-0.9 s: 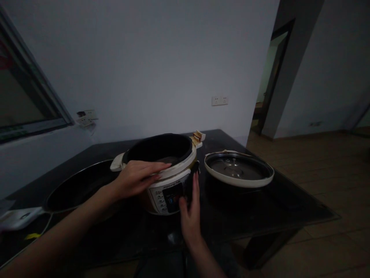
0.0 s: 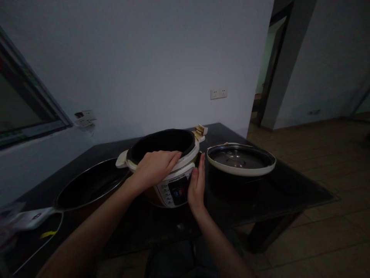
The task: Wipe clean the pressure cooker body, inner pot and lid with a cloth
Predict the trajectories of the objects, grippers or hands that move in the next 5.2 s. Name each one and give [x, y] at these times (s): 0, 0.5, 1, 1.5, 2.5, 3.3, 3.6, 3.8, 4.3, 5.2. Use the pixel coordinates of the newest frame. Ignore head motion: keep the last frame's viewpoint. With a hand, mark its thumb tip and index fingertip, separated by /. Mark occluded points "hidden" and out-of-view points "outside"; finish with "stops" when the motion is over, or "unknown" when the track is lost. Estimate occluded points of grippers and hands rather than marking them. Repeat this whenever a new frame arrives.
gold and white pressure cooker body: [164, 168] [165, 166] [165, 167] [163, 166] [163, 165] [170, 161] [168, 161] stops
black cloth: [198, 164] [196, 178] [198, 171] [195, 160] [193, 151] [185, 177] [187, 161] [197, 165] [193, 155] [194, 156]
left hand: [179, 155]/[177, 158] [180, 155]/[175, 162] [179, 155]/[174, 159] [182, 154]/[176, 161] [185, 155]/[180, 160] [170, 153]/[170, 155] [170, 153]/[170, 155] [170, 153]/[170, 155] [170, 153]/[170, 155] [160, 155]/[163, 156]
right hand: [196, 169]/[202, 155] [192, 184]/[200, 170] [196, 178]/[202, 166] [191, 169]/[200, 153] [192, 158]/[198, 142] [183, 183]/[188, 166] [190, 164]/[190, 149] [196, 167]/[196, 156] [192, 159]/[198, 146] [194, 159]/[199, 150]

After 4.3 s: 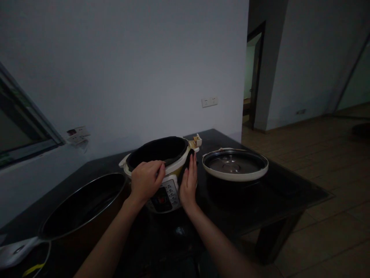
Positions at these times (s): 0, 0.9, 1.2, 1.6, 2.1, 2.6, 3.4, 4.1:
black cloth: [187, 164] [190, 166] [182, 201] [185, 196] [188, 188] [186, 187] [183, 185] [196, 156]
left hand: [164, 165]/[165, 167] [154, 169]/[158, 169] [149, 171]/[153, 172] [145, 173]/[151, 174] [145, 171]/[149, 173] [181, 162]/[175, 166] [167, 165]/[166, 166] [158, 170]/[160, 170]
right hand: [187, 169]/[192, 155] [189, 168]/[194, 159] [180, 202]/[191, 189] [195, 164]/[194, 157] [184, 192]/[193, 179] [194, 172]/[196, 162] [180, 186]/[188, 171] [192, 170]/[196, 157]

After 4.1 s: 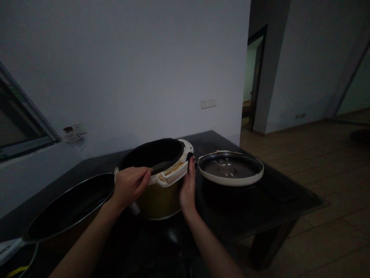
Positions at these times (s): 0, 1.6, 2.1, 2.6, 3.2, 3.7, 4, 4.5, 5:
black cloth: [190, 159] [163, 214] hidden hidden [196, 166] [194, 162] [194, 153] [194, 158] [184, 173]
left hand: [149, 173]/[152, 173] [142, 174]/[144, 179] [142, 175]/[146, 178] [139, 175]/[143, 178] stops
right hand: [185, 174]/[190, 160] [156, 225]/[171, 203] [192, 168]/[189, 163] [194, 164]/[189, 162] [197, 169]/[198, 163] [193, 166]/[195, 159] [194, 158]/[192, 153] [193, 161]/[194, 156] [180, 188]/[187, 172]

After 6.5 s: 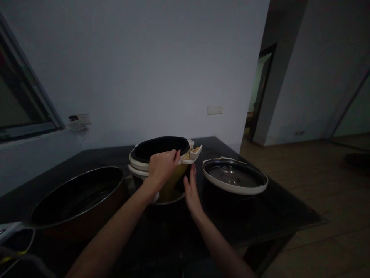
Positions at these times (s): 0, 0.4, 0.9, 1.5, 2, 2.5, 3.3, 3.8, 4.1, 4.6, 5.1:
gold and white pressure cooker body: [162, 170] [165, 168] [169, 164] [168, 164] [169, 162] [166, 158] [166, 163] stops
black cloth: [187, 176] [190, 171] [192, 166] [186, 180] [191, 173] [195, 181] [190, 218] [186, 213] stops
orange inner pot with black interior: [79, 205] [79, 205] [79, 205] [79, 205] [79, 205] [79, 205] [79, 205] [79, 205] [91, 202] [90, 203] [56, 165]
left hand: [179, 153]/[174, 160] [189, 149]/[184, 154] [193, 147]/[192, 149] [163, 169]/[158, 160] [170, 163]/[164, 159] [161, 162]/[163, 152] [99, 219]/[115, 202] unknown
right hand: [185, 176]/[191, 164] [192, 164]/[195, 157] [189, 169]/[196, 159] [181, 181]/[191, 169] [186, 173]/[194, 163] [194, 180]/[199, 168] [197, 208]/[195, 194] [148, 201]/[143, 191] [116, 174]/[125, 166] [118, 171]/[124, 169] [102, 140]/[120, 131]

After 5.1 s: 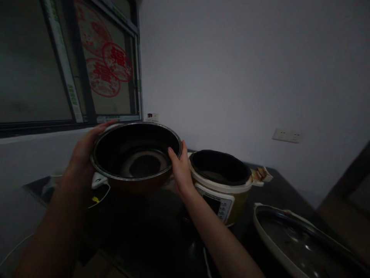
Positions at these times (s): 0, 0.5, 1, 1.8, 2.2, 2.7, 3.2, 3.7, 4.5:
orange inner pot with black interior: [138, 157] [215, 126] [224, 149] [220, 162] stops
white-rimmed pressure cooker lid: [306, 247] [306, 247] [306, 247] [306, 247] [306, 247] [306, 247] [306, 247] [306, 247] [337, 267]
right hand: [171, 147]/[183, 140] [247, 118]/[257, 109] [254, 144]/[251, 137] [247, 166]/[240, 162] [246, 171]/[240, 168] [244, 173]/[240, 172] [258, 167]/[249, 159] outside outside

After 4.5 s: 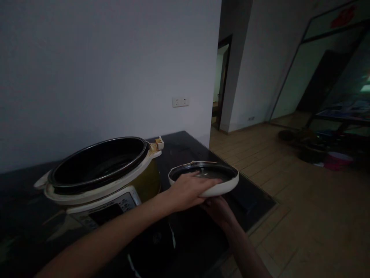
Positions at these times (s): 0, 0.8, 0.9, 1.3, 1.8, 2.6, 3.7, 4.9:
white-rimmed pressure cooker lid: [203, 179] [202, 122] [179, 93] [29, 36] [93, 109] [100, 154] [108, 165] [108, 162]
left hand: [207, 197]/[221, 182] [188, 114]/[187, 80] [137, 72]/[131, 37] unknown
right hand: [205, 195]/[205, 190] [221, 154]/[220, 144] [213, 132]/[215, 121] outside [44, 60]/[64, 62] [74, 131]/[85, 128] [78, 143]/[88, 137] [81, 140]/[89, 137]

